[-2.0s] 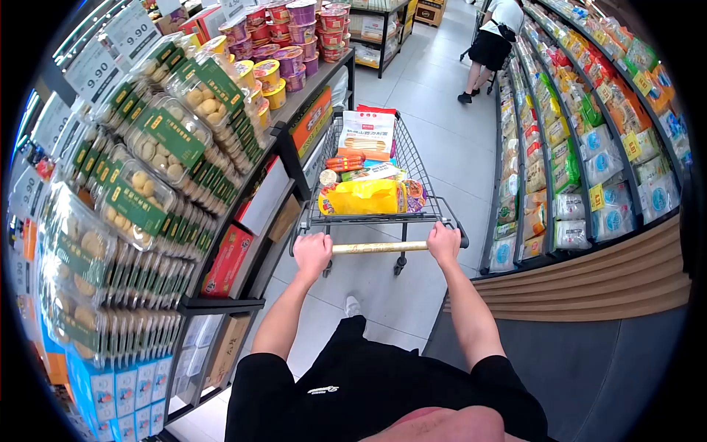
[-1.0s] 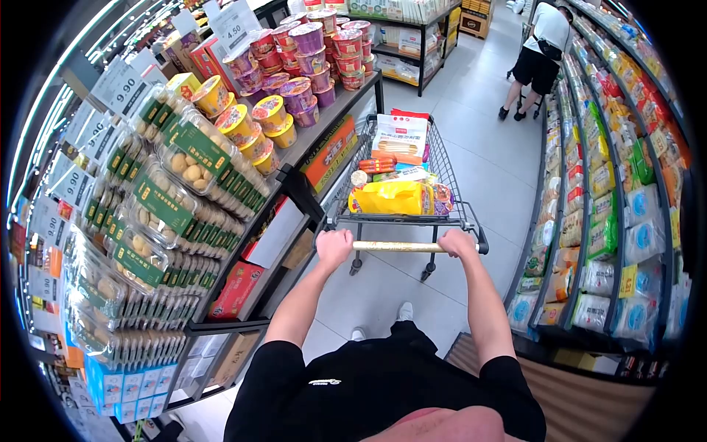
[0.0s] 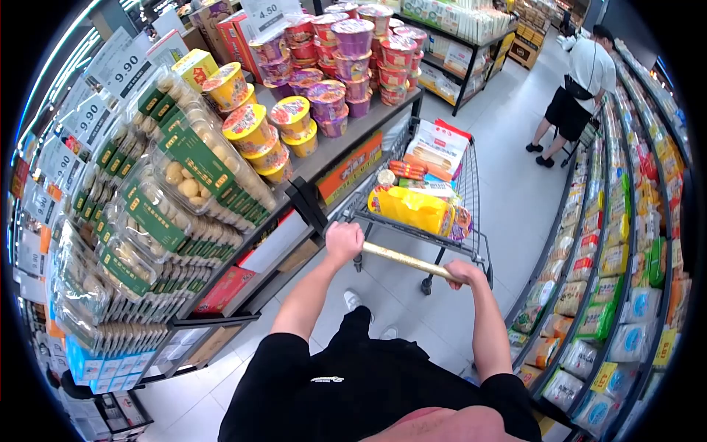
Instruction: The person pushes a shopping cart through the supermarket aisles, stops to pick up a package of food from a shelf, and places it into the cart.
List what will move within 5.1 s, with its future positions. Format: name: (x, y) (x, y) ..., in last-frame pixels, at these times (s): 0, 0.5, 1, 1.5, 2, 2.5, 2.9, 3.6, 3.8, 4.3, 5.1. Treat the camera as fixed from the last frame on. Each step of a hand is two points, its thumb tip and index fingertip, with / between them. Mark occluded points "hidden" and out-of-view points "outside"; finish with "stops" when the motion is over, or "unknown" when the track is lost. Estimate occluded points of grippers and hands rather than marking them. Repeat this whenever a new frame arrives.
wire shopping cart with groceries: (423, 193) (413, 166) (408, 155) (415, 155) (404, 170) (392, 186) (379, 193) (387, 186) (388, 181) (401, 159) (440, 123)
left hand: (359, 231)/(355, 236) (355, 201)/(351, 206) (357, 190)/(352, 194) (358, 182)/(354, 187) (360, 210)/(349, 214) (354, 231)/(342, 236) (338, 249)/(329, 241) (342, 252)/(332, 238) (346, 246)/(335, 231) (364, 227)/(354, 213) (410, 181)/(399, 174)
right hand: (446, 269)/(448, 282) (435, 247)/(435, 257) (433, 234)/(438, 248) (430, 239)/(431, 248) (430, 247)/(435, 266) (420, 264)/(425, 288) (413, 272)/(419, 298) (396, 271)/(400, 267) (390, 261)/(393, 253) (398, 224)/(405, 231) (445, 173)/(448, 181)

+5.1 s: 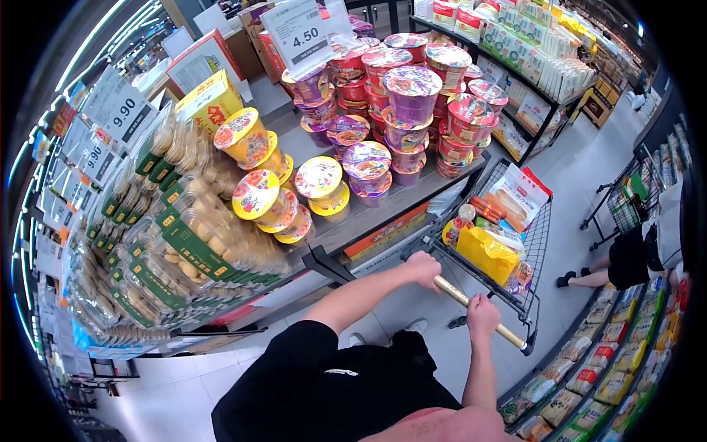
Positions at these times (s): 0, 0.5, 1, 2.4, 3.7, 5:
wire shopping cart with groceries: (495, 232) (518, 210) (522, 186) (523, 130) (484, 96) (455, 67)
left hand: (435, 296)/(428, 280) (472, 272)/(462, 260) (495, 250)/(489, 241) (535, 182)/(524, 184) (518, 135)/(516, 135) (473, 98)/(471, 96)
right hand: (477, 297)/(478, 305) (513, 266)/(511, 267) (524, 237)/(524, 241) (550, 167)/(552, 170) (522, 108)/(526, 112) (489, 78)/(492, 81)

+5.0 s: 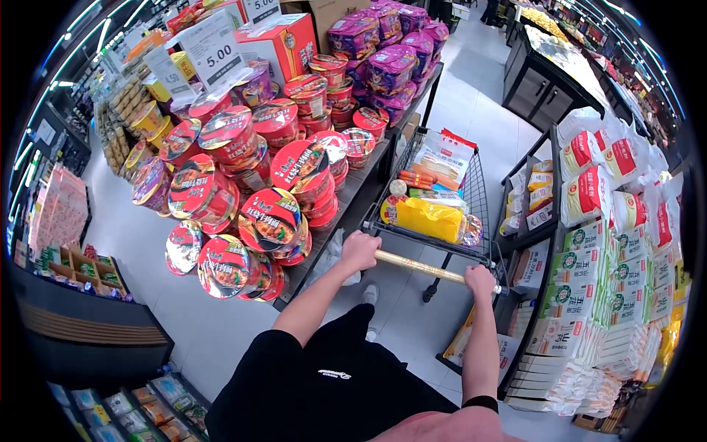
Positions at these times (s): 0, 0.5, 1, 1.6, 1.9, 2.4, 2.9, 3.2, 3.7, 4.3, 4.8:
wire shopping cart with groceries: (434, 201) (439, 174) (457, 160) (497, 146) (506, 142) (510, 134) (497, 138) (496, 136) (496, 140) (502, 133) (493, 142)
left hand: (371, 255)/(374, 251) (391, 215)/(395, 212) (414, 196)/(419, 194) (445, 161)/(446, 160) (456, 153)/(452, 150) (461, 145)/(461, 140) (480, 133)/(467, 138) (483, 130)/(469, 135) (477, 133)/(465, 138) (462, 137)/(458, 141) (445, 142)/(434, 141)
right hand: (470, 266)/(474, 273) (475, 243)/(477, 253) (497, 219)/(499, 224) (512, 184)/(511, 191) (516, 174)/(516, 178) (520, 165)/(521, 168) (521, 159)/(521, 163) (521, 151)/(523, 159) (520, 159)/(520, 162) (520, 172)/(519, 170) (536, 180)/(537, 182)

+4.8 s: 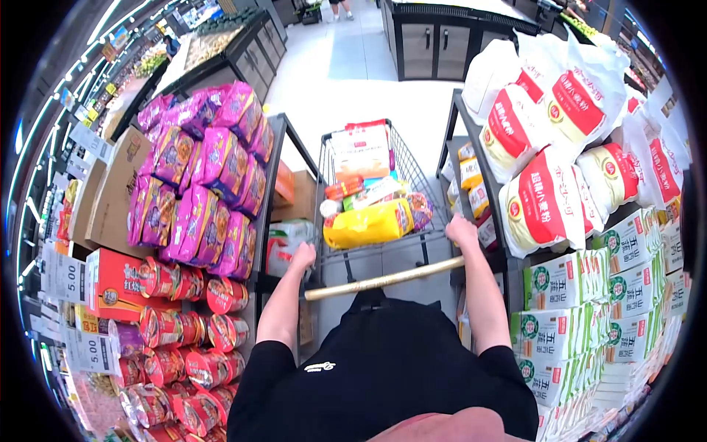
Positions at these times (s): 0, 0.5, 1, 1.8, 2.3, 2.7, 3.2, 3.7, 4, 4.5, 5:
wire shopping cart with groceries: (370, 206) (374, 205) (374, 202) (370, 199) (368, 194) (365, 195) (364, 190) stops
left hand: (312, 244)/(304, 245) (312, 243)/(310, 243) (316, 237)/(314, 238) (317, 231)/(311, 225) (316, 226)/(311, 223) (317, 224)/(310, 220) (319, 226)/(309, 217) (316, 216)/(309, 213) (314, 213)/(308, 211) (314, 217)/(308, 211) (319, 222)/(309, 214)
right hand: (452, 225)/(457, 220) (455, 227)/(459, 223) (453, 225)/(456, 219) (445, 224)/(449, 220) (443, 216)/(446, 214) (442, 213)/(444, 212) (442, 208)/(443, 210) (439, 204)/(440, 206) (437, 204)/(438, 205) (439, 205)/(439, 206) (443, 208)/(443, 210)

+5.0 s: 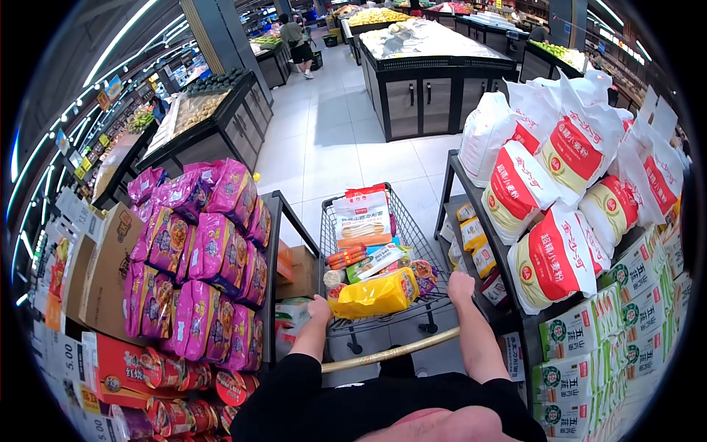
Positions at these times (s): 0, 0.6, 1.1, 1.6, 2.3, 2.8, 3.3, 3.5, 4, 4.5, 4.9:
wire shopping cart with groceries: (373, 272) (381, 275) (378, 271) (372, 265) (368, 262) (372, 263) (374, 286) (379, 295) (391, 312) stops
left hand: (327, 307)/(316, 299) (331, 309)/(321, 303) (328, 303)/(318, 299) (327, 298)/(315, 294) (329, 296)/(313, 291) (325, 301)/(310, 292) (309, 326)/(309, 324) (311, 342)/(315, 355) (324, 357)/(329, 369) (327, 357)/(329, 373) (325, 367)/(323, 369)
right hand: (454, 282)/(454, 284) (460, 286)/(459, 287) (456, 283)/(457, 283) (450, 279)/(451, 278) (445, 277)/(447, 277) (443, 281)/(446, 278) (448, 299)/(452, 293) (453, 307)/(457, 301) (466, 319)/(471, 311) (467, 317)/(471, 309) (465, 323)/(470, 314)

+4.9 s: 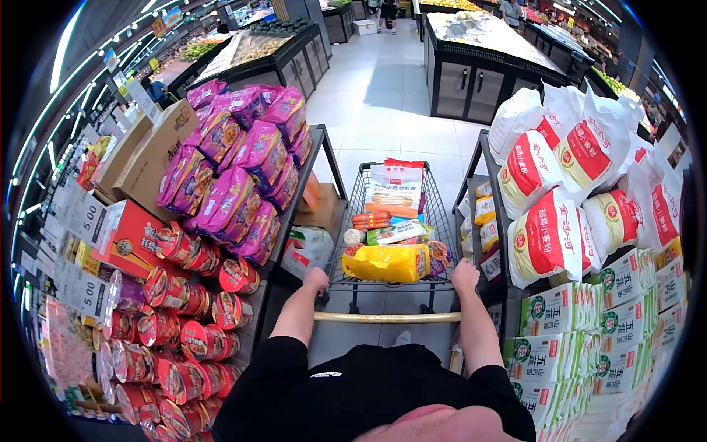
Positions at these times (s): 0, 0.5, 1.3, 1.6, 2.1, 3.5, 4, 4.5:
wire shopping cart with groceries: (391, 240) (388, 241) (384, 257) (382, 269) (380, 279) (389, 248) (383, 235) (376, 242)
left hand: (323, 278)/(321, 281) (328, 274)/(326, 277) (342, 314)/(337, 301) (341, 316)/(339, 306) (346, 362)/(337, 351) (348, 307)/(341, 312) (347, 286)/(343, 292) (353, 304)/(341, 304)
right hand: (456, 273)/(463, 266) (441, 291)/(451, 281) (452, 304)/(455, 303) (430, 341)/(432, 343) (417, 366)/(422, 358) (419, 332)/(425, 325) (424, 304)/(425, 300) (416, 319)/(424, 310)

